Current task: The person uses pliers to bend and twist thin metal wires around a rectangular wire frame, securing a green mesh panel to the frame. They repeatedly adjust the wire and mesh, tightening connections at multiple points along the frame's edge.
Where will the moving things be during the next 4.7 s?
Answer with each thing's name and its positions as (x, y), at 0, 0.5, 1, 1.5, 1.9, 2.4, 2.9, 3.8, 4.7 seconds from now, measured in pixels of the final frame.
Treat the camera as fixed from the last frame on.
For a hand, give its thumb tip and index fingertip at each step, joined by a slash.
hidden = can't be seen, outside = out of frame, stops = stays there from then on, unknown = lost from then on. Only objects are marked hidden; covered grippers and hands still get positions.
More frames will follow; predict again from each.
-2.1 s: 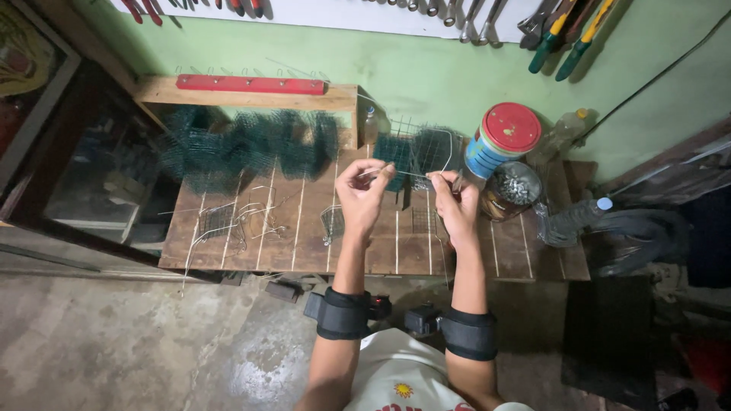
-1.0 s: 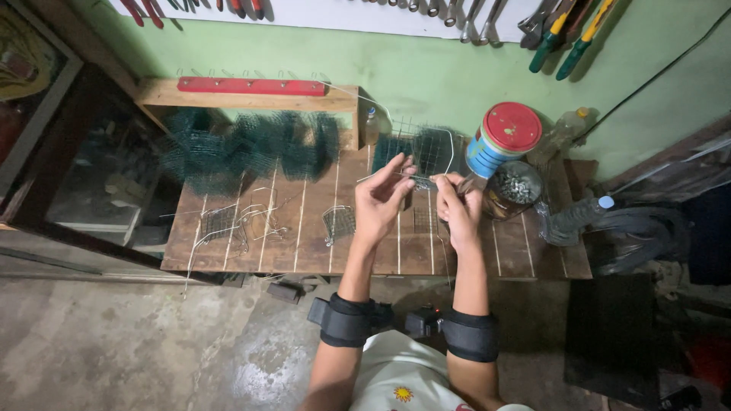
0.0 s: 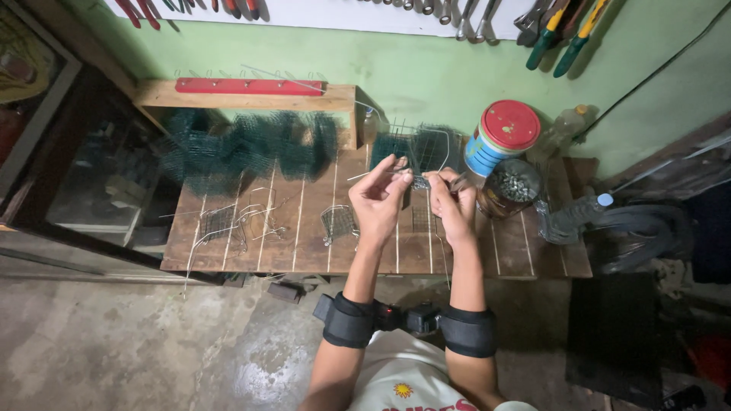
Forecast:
bent wire frame with mesh panel: (417, 152) (417, 154) (427, 152) (421, 152) (425, 154) (427, 160) (426, 159) (424, 158) (344, 66)
red-handled needle-nose pliers: (456, 184) (454, 186) (461, 190) (455, 194) (454, 199) (455, 190) (456, 188) (451, 191) (389, 206)
left hand: (407, 178)/(395, 155) (406, 178)/(396, 160) (413, 181)/(409, 152) (409, 178)/(404, 155) (412, 182)/(409, 157) (414, 185)/(417, 167) (415, 184)/(417, 167) (411, 181)/(411, 162) (346, 91)/(342, 73)
right hand: (434, 177)/(424, 178) (431, 178)/(422, 180) (441, 181)/(434, 181) (426, 188)/(432, 178) (425, 189)/(431, 183) (429, 184)/(428, 184) (429, 183)/(430, 185) (427, 181)/(423, 181) (363, 233)/(364, 188)

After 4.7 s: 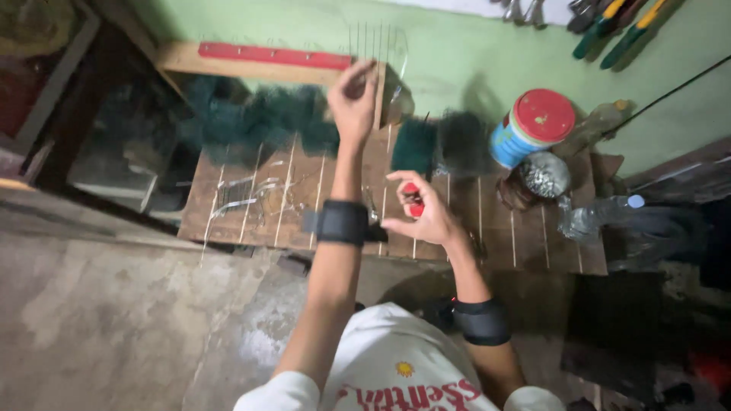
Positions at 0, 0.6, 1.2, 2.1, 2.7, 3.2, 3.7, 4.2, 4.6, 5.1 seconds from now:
bent wire frame with mesh panel: (373, 51) (360, 32) (372, 42) (391, 134) (400, 157) (399, 157) (385, 172) (381, 166) (400, 144) (387, 147)
red-handled needle-nose pliers: (413, 200) (400, 193) (421, 72) (418, 170) (424, 185) (421, 181) (434, 180) (433, 185) (442, 185) (436, 185)
left hand: (374, 78)/(371, 58) (359, 47)/(352, 29) (367, 50)/(362, 33) (368, 156)/(368, 133) (374, 176)/(377, 155) (376, 178)/(378, 157) (370, 178)/(346, 128) (363, 171)/(338, 124) (378, 180)/(353, 130) (376, 182)/(376, 157)
right hand: (386, 226)/(388, 180) (379, 222)/(387, 178) (398, 78)/(409, 70) (393, 166)/(390, 163) (398, 180)/(397, 181) (394, 179)/(393, 179) (410, 174)/(410, 163) (412, 178)/(405, 184) (433, 165)/(423, 166) (424, 168)/(414, 167)

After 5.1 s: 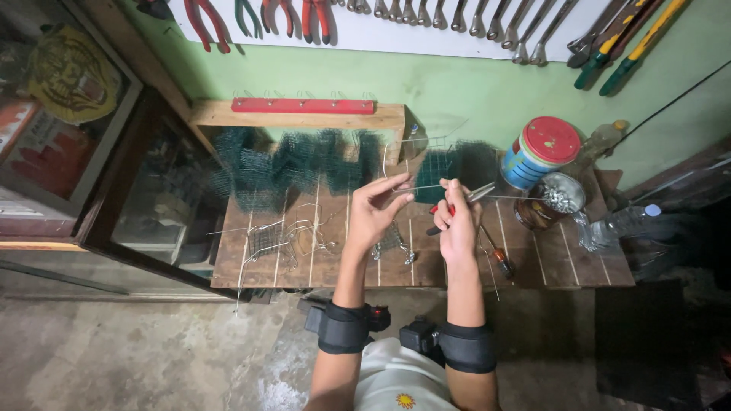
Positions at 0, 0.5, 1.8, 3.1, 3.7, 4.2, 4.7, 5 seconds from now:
bent wire frame with mesh panel: (418, 163) (412, 170) (413, 169) (410, 166) (407, 167) (411, 169) (407, 172) (405, 171)
left hand: (410, 198)/(409, 174) (405, 200)/(402, 182) (398, 190)/(400, 177) (413, 201)/(408, 170) (408, 193)/(403, 171) (409, 197)/(405, 172) (404, 192)/(401, 175) (402, 192)/(399, 174)
right hand: (455, 182)/(443, 182) (449, 188)/(437, 188) (447, 191)/(436, 191) (451, 186)/(439, 185) (444, 187)/(431, 189) (446, 189)/(435, 190) (441, 192)/(430, 195) (440, 191)/(428, 193)

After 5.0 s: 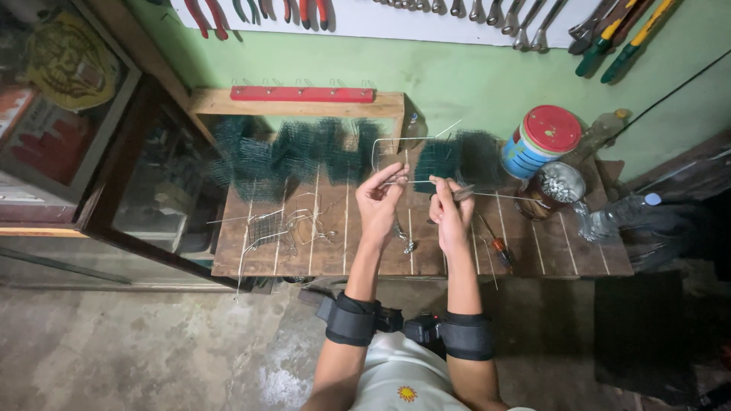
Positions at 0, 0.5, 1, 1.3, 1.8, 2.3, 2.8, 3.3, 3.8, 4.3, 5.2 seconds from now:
bent wire frame with mesh panel: (405, 161) (406, 161) (402, 158) (399, 156) (392, 154) (386, 155) stops
red-handled needle-nose pliers: (456, 195) (456, 194) (452, 195) (450, 195) (449, 193) stops
left hand: (401, 182)/(399, 164) (401, 187)/(400, 164) (415, 193)/(411, 166) (413, 190)/(411, 166) (411, 186)/(409, 163) (402, 179)/(400, 165) (403, 186)/(403, 165) (400, 178)/(399, 163) (390, 181)/(395, 163) (406, 186)/(402, 158) (408, 179)/(398, 161)
right hand: (440, 181)/(428, 183) (442, 180)/(429, 182) (441, 180)/(427, 181) (437, 180)/(421, 182) (433, 179)/(418, 183) (423, 182)/(409, 183) (427, 185)/(412, 184) (425, 184)/(410, 184) (422, 183)/(408, 182) (428, 181)/(413, 181) (422, 185)/(419, 195)

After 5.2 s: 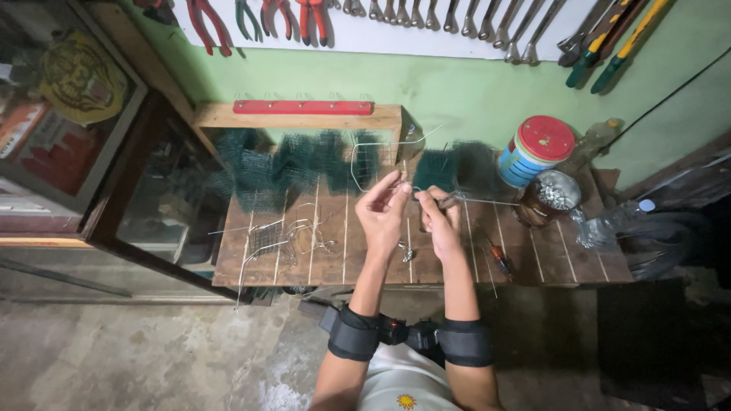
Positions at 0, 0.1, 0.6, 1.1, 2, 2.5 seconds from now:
bent wire frame with mesh panel: (385, 164) (386, 164) (386, 165) (394, 164) (393, 165) (406, 167)
red-handled needle-nose pliers: (443, 203) (444, 204) (443, 206) (451, 206) (450, 207) (461, 206)
left hand: (407, 188)/(398, 171) (407, 188)/(398, 173) (407, 188)/(399, 172) (412, 197)/(406, 171) (409, 196)/(404, 170) (376, 182)/(358, 155)
right hand: (422, 194)/(419, 204) (423, 195)/(422, 207) (422, 197)/(419, 207) (430, 197)/(423, 202) (430, 198)/(422, 202) (442, 196)/(433, 201)

